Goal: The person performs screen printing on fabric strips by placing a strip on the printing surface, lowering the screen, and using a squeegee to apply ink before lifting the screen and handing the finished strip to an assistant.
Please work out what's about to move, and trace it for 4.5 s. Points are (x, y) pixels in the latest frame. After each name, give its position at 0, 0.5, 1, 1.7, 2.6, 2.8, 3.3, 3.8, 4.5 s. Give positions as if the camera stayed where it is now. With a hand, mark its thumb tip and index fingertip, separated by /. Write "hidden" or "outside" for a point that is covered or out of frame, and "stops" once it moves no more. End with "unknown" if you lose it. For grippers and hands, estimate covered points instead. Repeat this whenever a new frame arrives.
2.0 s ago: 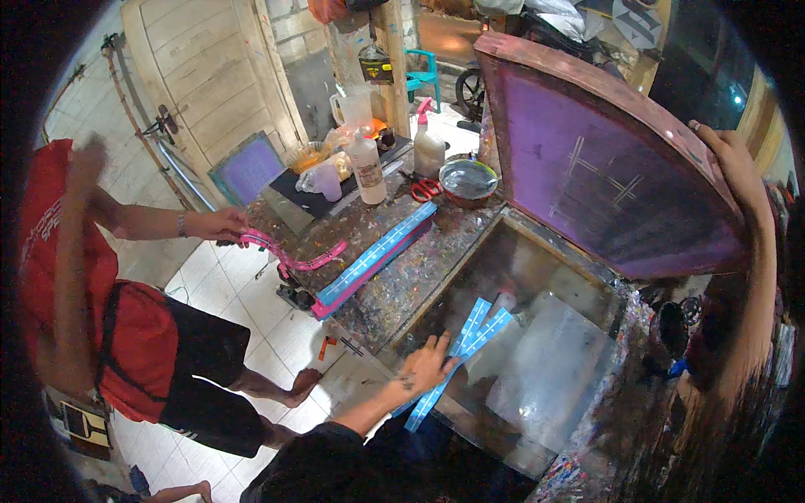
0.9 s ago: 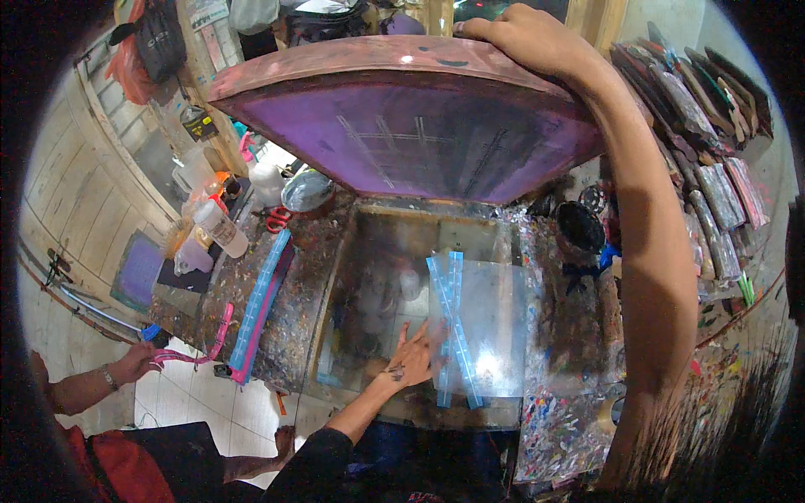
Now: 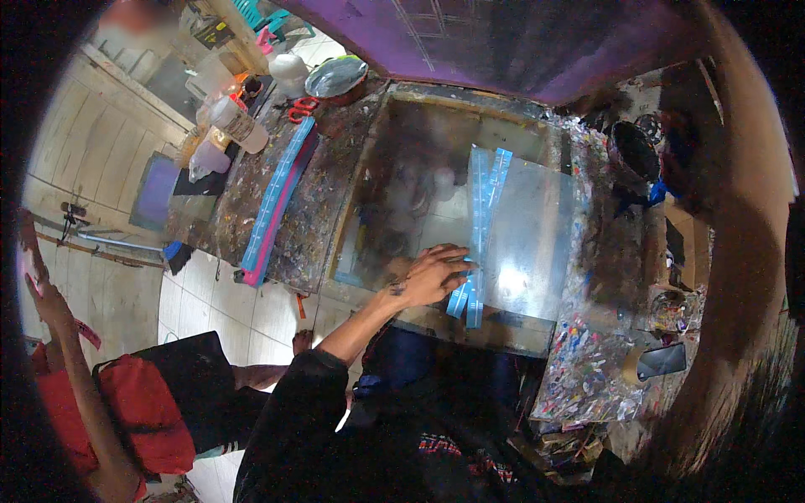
purple printing screen with red wooden frame: hidden hidden (479, 23) (474, 2) outside outside outside outside outside
blue patterned fabric strip: (478, 236) (477, 224) (484, 234) (426, 276) (457, 275) (463, 273) (489, 226) (493, 224) (494, 218)
blue patterned fabric strip: (483, 229) (487, 220) (488, 231) (430, 284) (457, 278) (462, 279) (480, 262) stops
left hand: (462, 278)/(474, 267) (475, 300)/(465, 259) (466, 289)/(476, 260) (448, 295)/(456, 268) (430, 297)/(439, 266) (441, 312)/(453, 280) (475, 266)/(484, 232) (472, 273)/(480, 238) (473, 265)/(481, 230)

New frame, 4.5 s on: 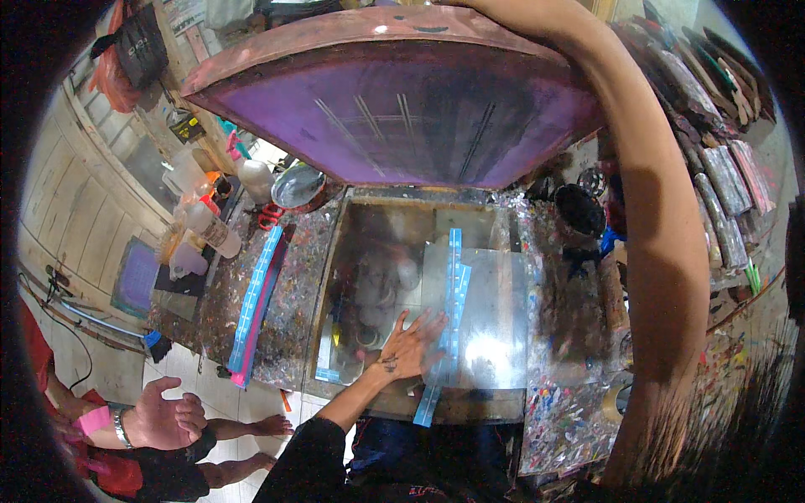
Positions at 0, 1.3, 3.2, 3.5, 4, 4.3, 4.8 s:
purple printing screen with red wooden frame: (402, 107) (419, 128) (416, 129) (416, 126) (415, 127) (415, 127) (413, 113)
left hand: (440, 352)/(443, 320) (438, 349)/(444, 316) (411, 349)/(414, 323) (413, 350)/(414, 323) (422, 374)/(432, 346) (420, 379)/(435, 346) (433, 369)/(439, 337)
right hand: (465, 6)/(440, 3) outside outside outside outside outside outside

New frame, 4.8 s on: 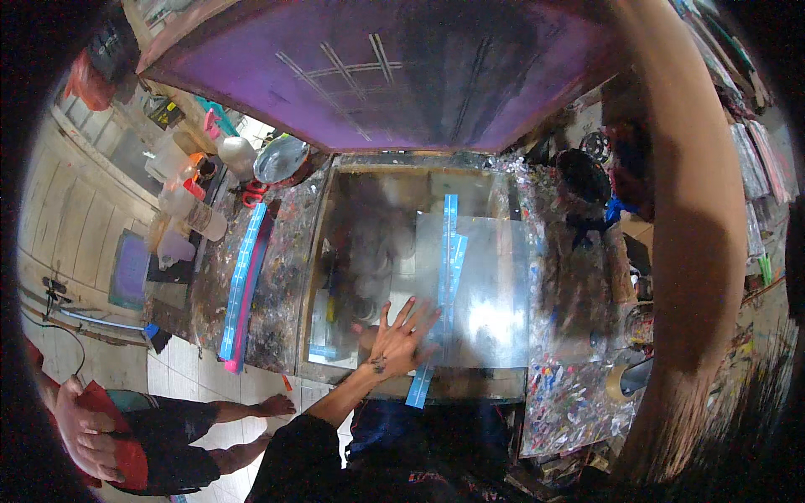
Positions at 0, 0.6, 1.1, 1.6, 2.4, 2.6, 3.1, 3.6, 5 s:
purple printing screen with red wooden frame: (396, 69) (401, 67) (379, 70) (401, 284) (396, 279) (395, 278) (403, 281) (377, 278) (393, 70)
blue patterned fabric strip: (449, 277) (449, 277) (449, 277) (449, 277) (449, 277) (449, 277) (449, 277) (449, 277) (445, 317)
clear plastic sheet: (473, 290) (473, 290) (513, 284) (593, 285) stops
small squeegee: hidden hidden hidden (440, 355) (458, 217) (445, 170) (446, 366) (440, 224) hidden
left hand: (431, 346)/(436, 312) (431, 348)/(438, 313) (503, 326)/(507, 301) (376, 394)/(373, 384) (392, 405)/(387, 387) (386, 408)/(382, 388) (387, 397)/(379, 383) (337, 306)/(307, 273) (393, 388)/(398, 378)
right hand: outside outside outside (444, 362)/(453, 344) (463, 214)/(457, 197) (454, 179)/(448, 161) (452, 379)/(445, 365) (432, 251)/(494, 225) outside

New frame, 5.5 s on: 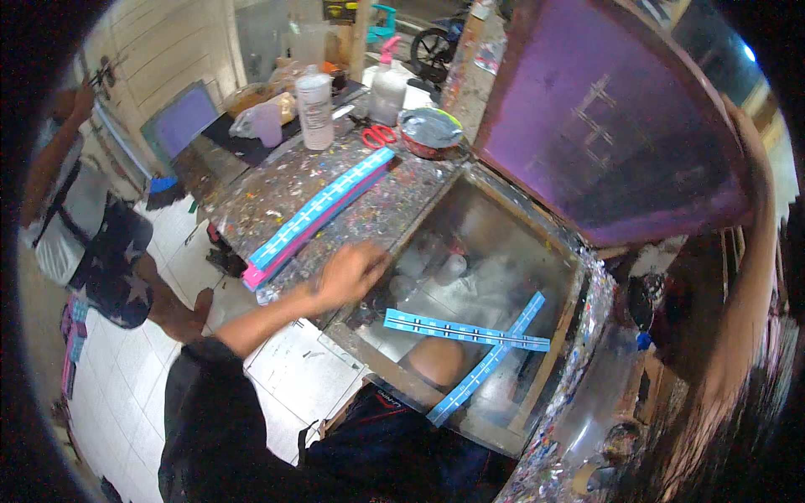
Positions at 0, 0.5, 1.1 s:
purple printing screen with red wooden frame: (610, 126) (602, 122) (590, 117)
left hand: (380, 275)/(381, 262) (382, 314)/(382, 303) (382, 286)/(382, 282)

